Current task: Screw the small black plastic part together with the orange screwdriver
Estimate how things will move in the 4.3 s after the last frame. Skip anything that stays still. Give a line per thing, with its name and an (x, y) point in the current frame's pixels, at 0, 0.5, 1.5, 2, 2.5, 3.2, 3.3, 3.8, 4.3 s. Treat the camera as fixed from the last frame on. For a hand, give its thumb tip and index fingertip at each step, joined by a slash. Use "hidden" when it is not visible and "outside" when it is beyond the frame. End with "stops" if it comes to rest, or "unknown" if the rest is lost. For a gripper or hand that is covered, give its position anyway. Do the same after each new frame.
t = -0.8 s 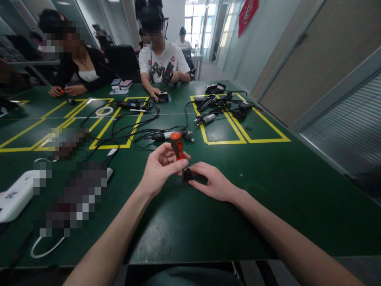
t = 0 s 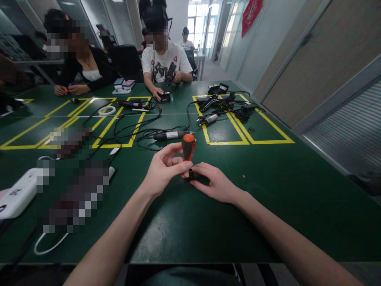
left hand: (196, 168)/(189, 150) (192, 164)/(188, 150) (195, 162)/(191, 153) (189, 158)/(191, 155) (191, 158)/(192, 152) (188, 154)/(194, 147) (193, 157)/(195, 151) (196, 168)/(193, 151) (195, 166)/(190, 150)

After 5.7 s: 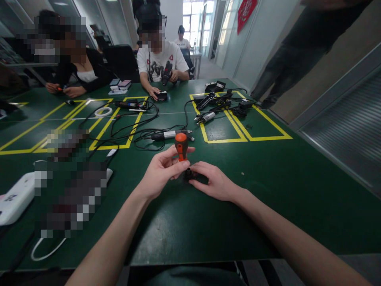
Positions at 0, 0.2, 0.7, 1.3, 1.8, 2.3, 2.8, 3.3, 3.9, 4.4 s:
orange and black screwdriver: (182, 153) (185, 153) (184, 153) (184, 151) (183, 151) (182, 154) (184, 152) (183, 149) (181, 149) (180, 145)
left hand: (195, 165)/(193, 154) (194, 166)/(190, 156) (196, 168)/(192, 156) (193, 162)/(192, 156) (193, 164)/(193, 155) (196, 170)/(192, 150) (191, 162)/(188, 152) (192, 161)/(188, 149) (191, 159)/(189, 153) (190, 158)/(189, 143)

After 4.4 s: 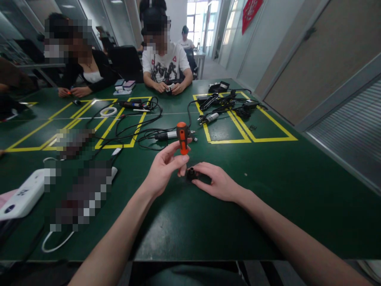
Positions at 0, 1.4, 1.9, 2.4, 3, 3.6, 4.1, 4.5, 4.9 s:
orange and black screwdriver: (183, 145) (185, 147) (184, 148) (191, 151) (186, 150) (187, 152) (187, 151) stops
left hand: (194, 158)/(192, 143) (192, 156)/(189, 149) (194, 156)/(192, 150) (189, 157)/(193, 149) (195, 159)/(192, 148) (191, 157)/(194, 150) (196, 160)/(191, 153) (195, 158)/(194, 151) (192, 156)/(195, 150)

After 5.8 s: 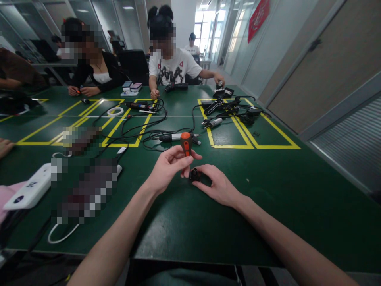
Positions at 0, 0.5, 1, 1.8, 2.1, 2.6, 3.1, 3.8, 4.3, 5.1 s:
left hand: (196, 157)/(194, 156) (190, 154)/(201, 153) (194, 154)/(195, 153) (191, 153)/(198, 151) (193, 154)/(198, 152) (191, 149)/(198, 148) (192, 152)/(197, 149) (197, 156)/(195, 145) (195, 157)/(197, 149) (194, 151)/(200, 151)

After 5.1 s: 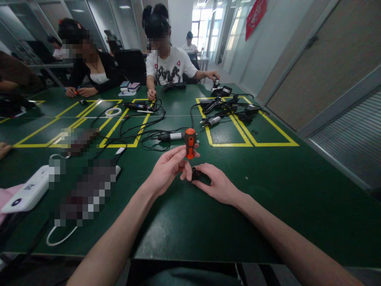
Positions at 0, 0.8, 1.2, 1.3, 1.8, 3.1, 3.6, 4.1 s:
left hand: (192, 150)/(199, 149) (193, 153)/(195, 151) (191, 151)/(196, 150) (192, 152)/(197, 152) (192, 154)/(197, 151) (193, 152)/(198, 152) (191, 152)/(197, 150) (195, 157)/(198, 149)

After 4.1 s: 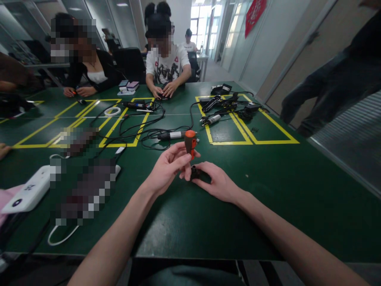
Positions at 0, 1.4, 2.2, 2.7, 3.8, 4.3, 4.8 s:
orange and black screwdriver: (190, 149) (188, 146) (185, 146) (187, 147) (176, 146) (177, 149) (180, 151)
small black plastic part: (201, 175) (201, 175) (201, 176) (203, 176) (205, 162) (205, 170) (212, 165)
left hand: (195, 155)/(198, 147) (189, 150)/(197, 149) (189, 150)/(193, 148) (190, 150)/(198, 151) (183, 148)/(175, 147) (180, 154)/(176, 153) (182, 155)/(177, 155)
right hand: (193, 179)/(191, 173) (193, 179)/(191, 173) (194, 180)/(190, 174) (194, 179)/(190, 174) (202, 166)/(198, 164) (203, 165)/(202, 170) (194, 162)/(207, 171)

